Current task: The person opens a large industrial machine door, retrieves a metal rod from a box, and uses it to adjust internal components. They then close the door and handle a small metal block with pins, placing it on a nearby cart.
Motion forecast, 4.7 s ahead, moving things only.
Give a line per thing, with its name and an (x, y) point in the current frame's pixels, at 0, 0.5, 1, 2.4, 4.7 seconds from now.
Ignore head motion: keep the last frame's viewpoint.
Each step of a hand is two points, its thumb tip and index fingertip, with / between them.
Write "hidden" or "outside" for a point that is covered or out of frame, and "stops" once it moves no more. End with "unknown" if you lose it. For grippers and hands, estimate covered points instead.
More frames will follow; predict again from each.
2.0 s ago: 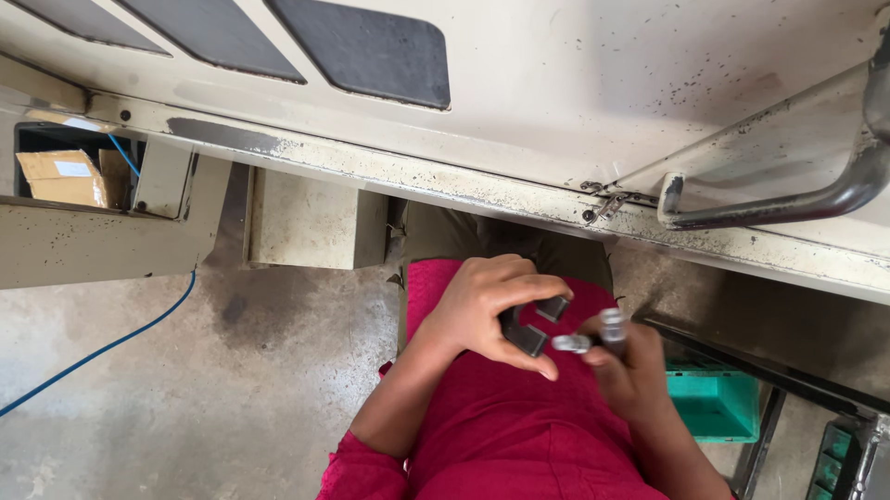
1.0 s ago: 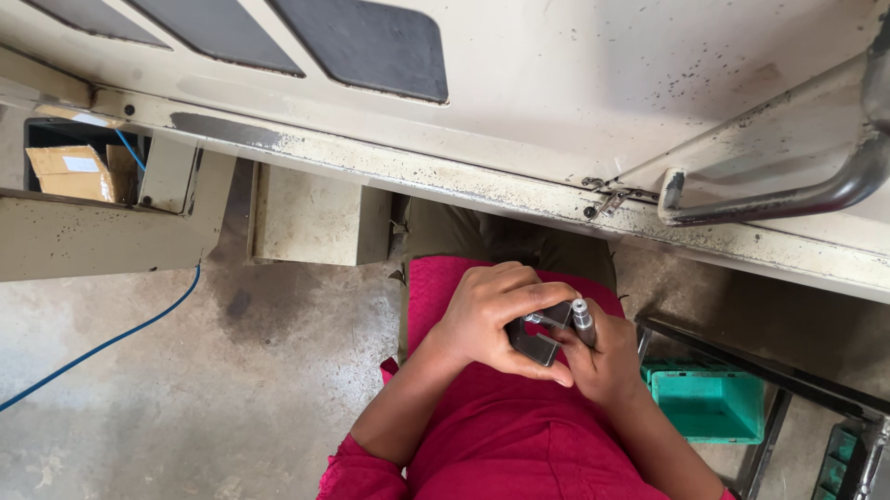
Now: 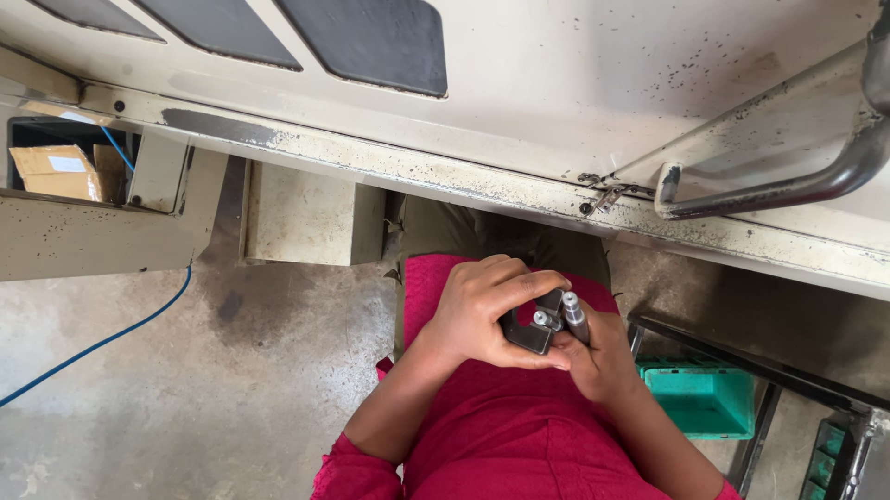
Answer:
black U-shaped metal gauge block: (530, 328) (534, 312) (646, 334) (565, 240) hidden
pair of machined steel rods: (563, 315) (562, 294) (636, 330) hidden hidden
left hand: (572, 363)/(562, 282) (569, 343)/(551, 268) (659, 374)/(685, 304) (561, 312)/(558, 270) outside
right hand: (555, 331)/(553, 314) (568, 321)/(562, 309) (627, 357)/(630, 345) outside unknown

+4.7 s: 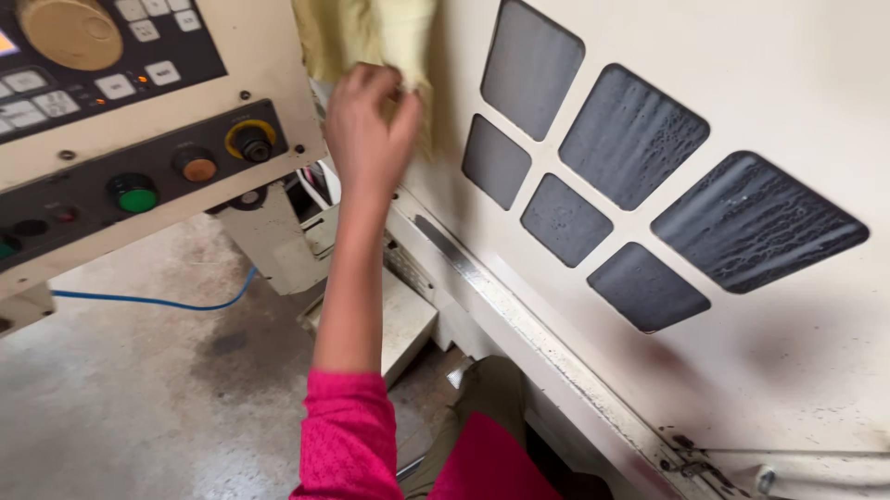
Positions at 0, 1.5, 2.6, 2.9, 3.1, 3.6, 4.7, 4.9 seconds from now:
yellow cloth: (378, 42) (532, 158) (531, 143) (536, 157) (529, 150) (478, 139) stops
left hand: (409, 95)/(399, 85) (579, 261)/(621, 260) (539, 308)/(648, 301) (533, 289)/(637, 257) (586, 334)/(677, 310) outside/(838, 493) outside outside

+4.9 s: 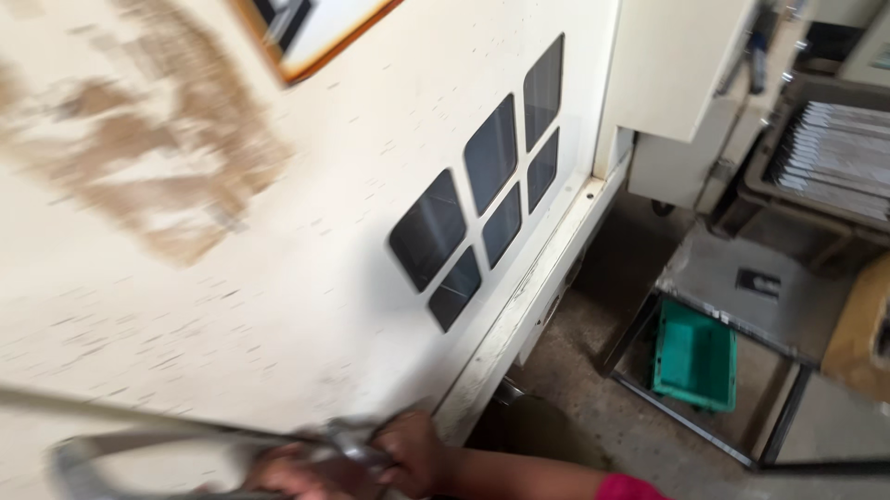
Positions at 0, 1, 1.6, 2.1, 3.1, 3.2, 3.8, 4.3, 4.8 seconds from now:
left hand: (277, 462)/(194, 454) (281, 477)/outside (291, 498)/outside outside outside outside outside outside outside
right hand: (379, 473)/(384, 462) (397, 475)/(383, 459) (396, 477)/(377, 446) (390, 492)/(377, 468) stops

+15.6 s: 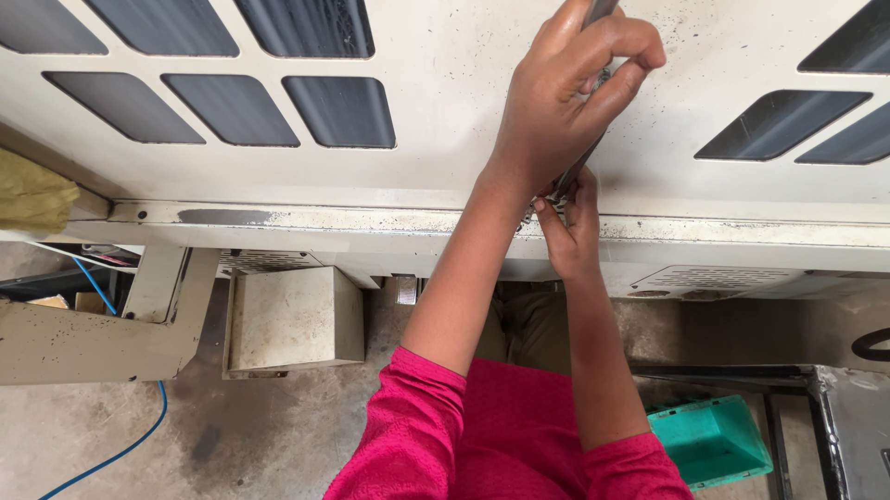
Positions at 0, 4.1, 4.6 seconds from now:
right hand: (540, 200)/(561, 162) (585, 188)/(634, 152) (558, 207)/(592, 176)

